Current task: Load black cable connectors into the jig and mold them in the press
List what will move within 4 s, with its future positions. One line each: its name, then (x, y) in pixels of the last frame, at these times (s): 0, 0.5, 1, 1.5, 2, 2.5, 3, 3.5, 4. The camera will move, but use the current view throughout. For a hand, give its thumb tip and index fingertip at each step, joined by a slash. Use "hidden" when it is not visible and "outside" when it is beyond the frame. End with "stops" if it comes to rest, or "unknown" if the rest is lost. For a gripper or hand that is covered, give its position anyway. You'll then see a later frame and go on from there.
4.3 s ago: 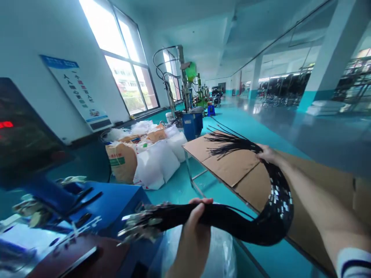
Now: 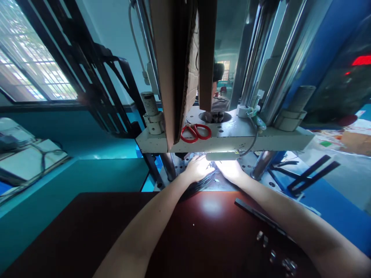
set of black cables with connectors: (194, 190) (195, 191) (198, 189) (201, 187) (206, 186) (188, 195) (188, 194) (196, 189) (193, 190)
left hand: (214, 167)/(214, 161) (215, 172)/(216, 162) (219, 169)/(218, 161) (225, 169)/(224, 158) (229, 166)/(226, 158) (197, 151)/(197, 150) (204, 159)/(204, 153) (214, 165)/(213, 158) (204, 166)/(205, 155)

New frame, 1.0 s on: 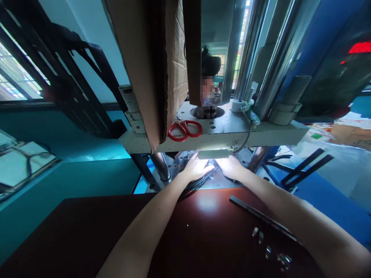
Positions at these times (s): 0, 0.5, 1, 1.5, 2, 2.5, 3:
set of black cables with connectors: (192, 188) (196, 186) (201, 185) (183, 194) (183, 193) (191, 188) (188, 189)
left hand: (214, 166)/(213, 158) (220, 166)/(219, 155) (224, 163)/(221, 155) (190, 148)/(191, 148) (198, 157)/(198, 151) (208, 163)/(208, 156) (198, 164)/(199, 153)
right hand: (221, 162)/(213, 156) (225, 161)/(219, 159) (226, 161)/(218, 155) (225, 150)/(223, 152) (223, 158)/(214, 155) (213, 152)/(205, 152) (208, 155)/(202, 158)

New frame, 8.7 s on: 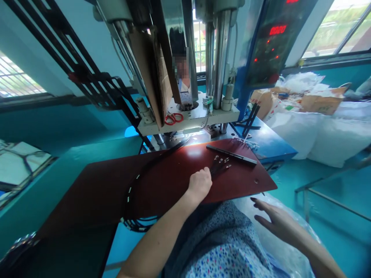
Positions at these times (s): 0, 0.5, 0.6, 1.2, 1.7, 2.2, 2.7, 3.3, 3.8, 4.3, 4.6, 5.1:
dark metal jig bar: (231, 154) (231, 154) (231, 154) (231, 154) (231, 154) (228, 153) (220, 160) (221, 159) (224, 158) (220, 159) (215, 160) (219, 160)
left hand: (208, 178)/(207, 175) (214, 179)/(216, 186) (207, 182)/(210, 189) (213, 182)/(218, 188) (213, 168)/(220, 178) (212, 172)/(208, 176) (218, 178)/(215, 178) (227, 178)/(225, 184) (210, 163)/(211, 166) (227, 175)/(222, 178) (225, 174)/(221, 179) (218, 167)/(215, 171)
right hand: (256, 215)/(250, 200) (222, 173)/(213, 163) (213, 170)/(207, 165) (209, 171)/(200, 166) (209, 170)/(197, 162) (236, 162)/(231, 152) (225, 171)/(224, 171) (227, 169)/(223, 169) (229, 166)/(226, 167) (227, 168)/(222, 161) (224, 170)/(219, 163) (227, 167)/(223, 161)

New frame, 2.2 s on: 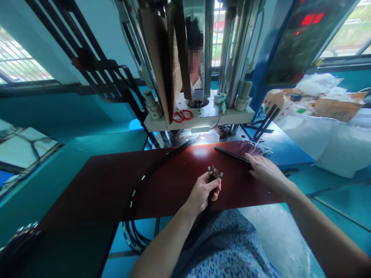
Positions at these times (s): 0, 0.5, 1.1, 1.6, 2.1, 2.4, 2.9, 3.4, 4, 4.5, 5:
dark metal jig bar: (238, 157) (229, 164) (231, 163) (235, 163) (230, 164) (224, 164) (229, 164) stops
left hand: (223, 178)/(217, 181) (228, 185)/(224, 184) (237, 185)/(235, 192) (221, 168)/(220, 170) (237, 181)/(231, 184) (235, 180)/(231, 185) (229, 172)/(224, 176) (231, 175)/(228, 179) (228, 171)/(224, 175) (222, 166)/(220, 171) (221, 165)/(221, 168)
right hand: (247, 167)/(241, 156) (235, 177)/(233, 176) (238, 176)/(232, 174) (241, 172)/(236, 172) (238, 174)/(231, 165) stops

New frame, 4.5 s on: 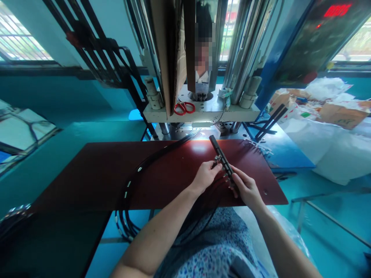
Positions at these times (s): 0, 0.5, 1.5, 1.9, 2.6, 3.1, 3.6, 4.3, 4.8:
set of black cables with connectors: (123, 212) (123, 213) (121, 212) (122, 212) (122, 209) (121, 209) (121, 210) (126, 195) (139, 173)
dark metal jig bar: (224, 164) (227, 164) (226, 164) (226, 164) (222, 165) (222, 167) (219, 168) (217, 167) (219, 171)
left hand: (222, 163)/(220, 169) (221, 163)/(220, 166) (208, 152)/(205, 156) (214, 157)/(211, 162) (216, 156)/(213, 162) (207, 157)/(208, 163) (207, 158)/(207, 164) (188, 143)/(184, 142) (188, 144)/(186, 139)
right hand: (232, 174)/(227, 165) (235, 173)/(229, 165) (235, 174)/(230, 165) (235, 175)/(230, 166) (231, 175)/(226, 167) (232, 176)/(226, 168) (228, 177)/(222, 168) (225, 172)/(222, 173) unknown

